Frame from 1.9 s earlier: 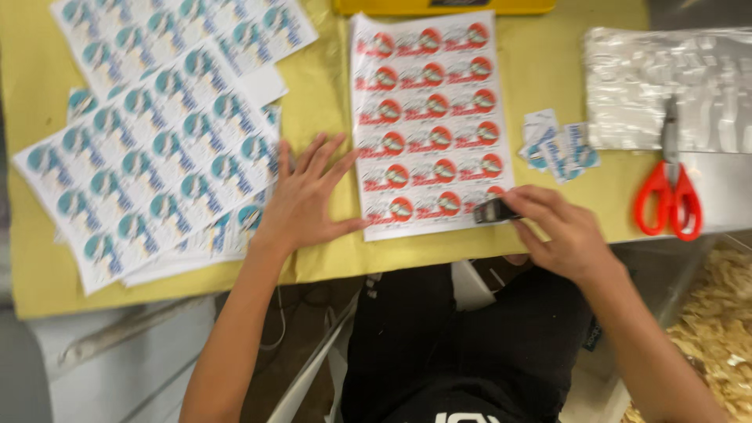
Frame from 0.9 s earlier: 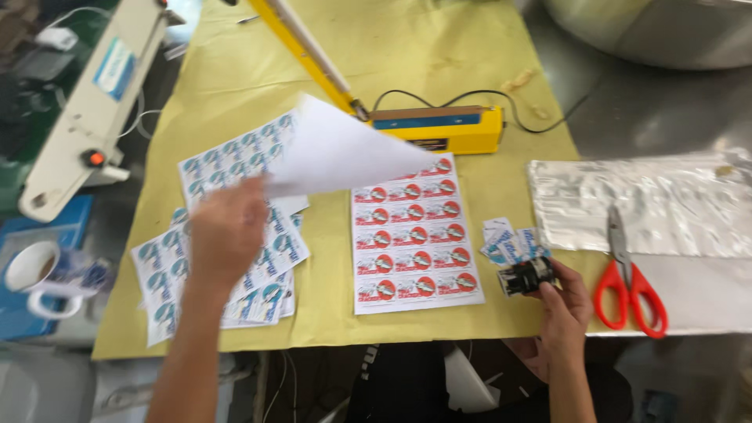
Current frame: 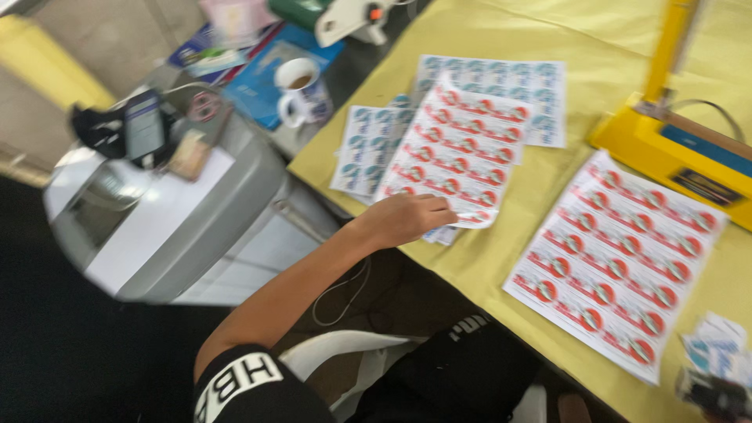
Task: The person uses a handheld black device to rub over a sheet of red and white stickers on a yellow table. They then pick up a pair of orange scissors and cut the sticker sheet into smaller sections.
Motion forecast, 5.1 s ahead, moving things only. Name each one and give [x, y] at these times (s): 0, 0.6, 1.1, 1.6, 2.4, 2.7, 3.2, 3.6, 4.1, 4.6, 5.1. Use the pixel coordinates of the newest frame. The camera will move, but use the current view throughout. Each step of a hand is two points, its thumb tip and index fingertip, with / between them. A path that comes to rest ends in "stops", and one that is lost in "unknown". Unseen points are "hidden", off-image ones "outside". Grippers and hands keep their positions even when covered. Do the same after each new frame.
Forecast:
black self-inking stamp: [717, 395] [727, 399] [736, 402] outside [709, 388] [685, 379] [692, 377] [697, 375] [705, 373] [595, 338] [554, 326]
left hand: [434, 221]/[452, 218] [460, 225]/[436, 217] [457, 233]/[439, 226] [495, 240]/[496, 225] [507, 267]/[536, 235] [506, 252]/[523, 231] [514, 253]/[538, 225] [525, 268]/[548, 230] [534, 275]/[561, 242] [540, 279]/[562, 244] [534, 291]/[560, 243]

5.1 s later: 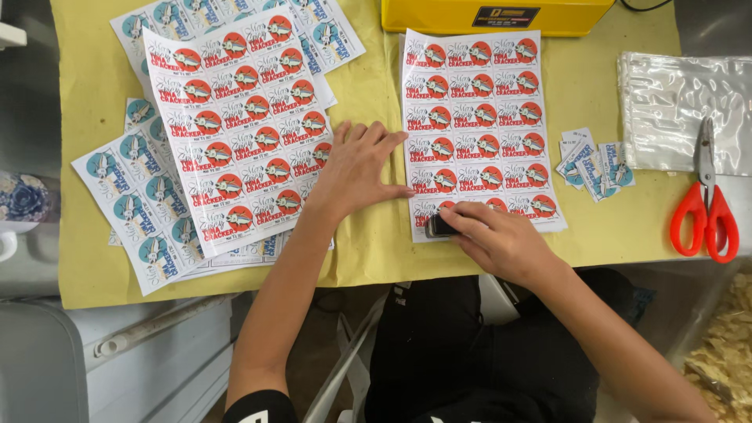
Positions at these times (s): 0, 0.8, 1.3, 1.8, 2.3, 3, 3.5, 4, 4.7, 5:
black self-inking stamp: [444, 224] [437, 190] [440, 157] [448, 114] [453, 84] [442, 48] [465, 29] [479, 58] [522, 48] [480, 82]
right hand: [465, 240]/[448, 212] [449, 209]/[441, 181] [453, 171]/[445, 142] [464, 123]/[457, 92] [466, 96]/[463, 66] [457, 57]/[451, 24] [480, 38]/[478, 1] [492, 68]/[484, 35] [535, 57]/[534, 28] [497, 91]/[487, 62]

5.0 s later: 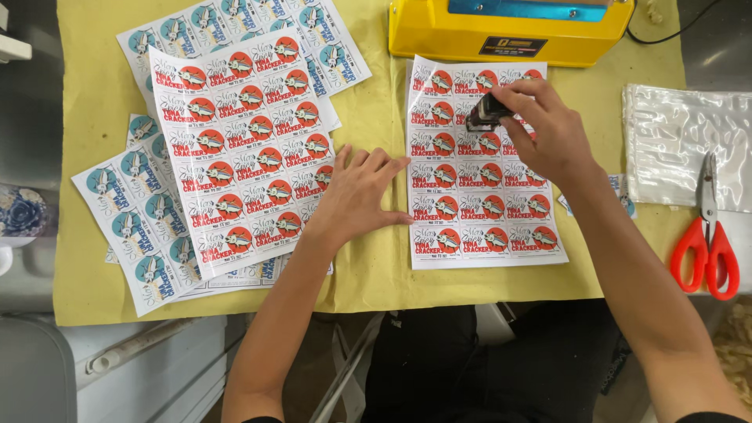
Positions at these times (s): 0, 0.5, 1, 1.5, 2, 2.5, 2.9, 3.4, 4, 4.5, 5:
black self-inking stamp: [490, 110] [539, 108] [511, 138] [489, 150] [534, 152] [490, 183] [535, 173] [533, 186] [505, 210] [530, 217] [485, 251]
right hand: [506, 120]/[499, 93] [557, 114]/[557, 88] [527, 149]/[527, 123] [505, 162]/[500, 135] [543, 163]/[541, 138] [503, 197]/[499, 169] [556, 185]/[557, 157] [544, 198]/[544, 173] [522, 222]/[520, 196] [541, 226]/[539, 202] [502, 263]/[492, 240]

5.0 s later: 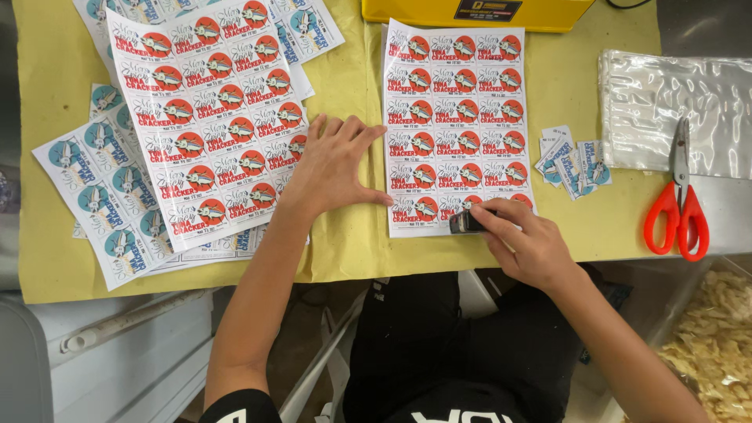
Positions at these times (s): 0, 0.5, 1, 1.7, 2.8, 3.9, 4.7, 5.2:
black self-inking stamp: [469, 221] [530, 212] [526, 212] [634, 227] [428, 207] [420, 147] [436, 67] [424, 48]
red and white sticker sheet: [457, 128] [457, 128] [457, 128] [229, 23] [246, 101] stops
left hand: [393, 209]/[383, 129] [390, 207]/[381, 129] [455, 239]/[461, 180] [120, 192]/[136, 152] [397, 193]/[392, 155] [401, 213]/[390, 148] stops
right hand: [486, 233]/[475, 208] [549, 221]/[548, 197] [544, 226]/[547, 203] [648, 239]/[687, 220] [446, 219]/[438, 200] [433, 159]/[429, 137] [452, 80]/[452, 56] [439, 61]/[437, 34]

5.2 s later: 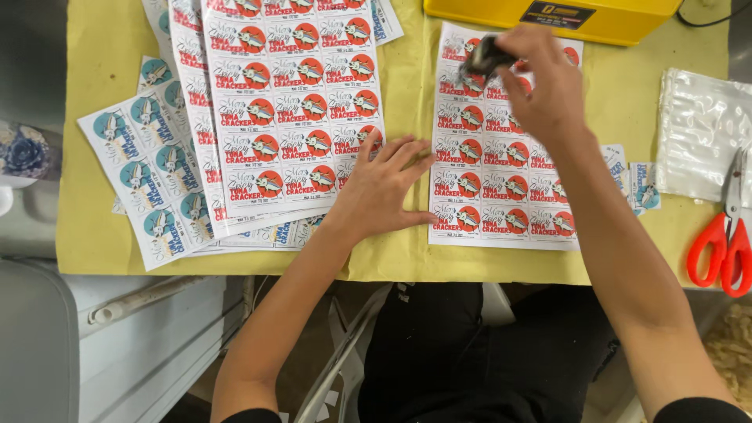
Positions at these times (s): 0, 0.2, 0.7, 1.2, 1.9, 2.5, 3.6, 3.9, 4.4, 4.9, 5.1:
black self-inking stamp: [486, 58] [489, 37] [531, 32] [558, 45] [538, 91] [577, 93] [555, 116] [566, 133] [522, 157] [571, 154] [561, 166]
right hand: [499, 73]/[503, 45] [505, 48]/[509, 23] [545, 46]/[555, 22] [577, 55]/[584, 28] [559, 100]/[564, 75] [599, 101]/[610, 82] [575, 132]/[587, 110] [584, 146]/[594, 124] [542, 176]/[546, 154] [594, 168]/[604, 148] [583, 180]/[589, 161]

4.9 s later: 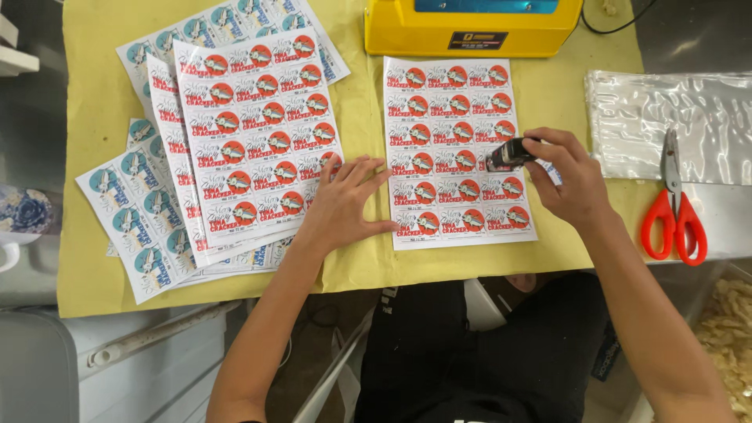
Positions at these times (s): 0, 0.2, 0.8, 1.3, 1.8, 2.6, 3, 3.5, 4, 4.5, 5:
black self-inking stamp: [512, 154] [508, 166] [462, 197] [514, 191] [473, 222] [519, 222] [594, 138] [590, 121] [590, 121] [590, 121] hidden
orange-handled scissors: [672, 200] [672, 200] [672, 200] [672, 200] [672, 200] [672, 200] [672, 200] [679, 200] [679, 238] [643, 330] [625, 348]
red and white sticker sheet: [455, 152] [455, 152] [455, 152] [455, 152] [455, 152] [455, 152] [455, 152] [455, 152] [328, 46] [412, 77] [552, 106]
left hand: [397, 230]/[387, 172] [397, 230]/[387, 171] [395, 230]/[386, 170] [394, 228]/[385, 170] [395, 227]/[385, 168] [396, 225]/[388, 167] [393, 217]/[385, 163] [418, 165]/[372, 140] [331, 179]/[306, 148] [484, 182]/[484, 166] [586, 231]/[590, 218]
right hand: [528, 162]/[529, 144] [524, 175]/[523, 157] [473, 210]/[469, 191] [529, 201]/[530, 185] [494, 235]/[488, 217] [536, 231]/[535, 214] [613, 147]/[634, 121] [674, 219]/[701, 221] [683, 264]/[681, 263] [645, 381]/[573, 316] outside/[551, 348]

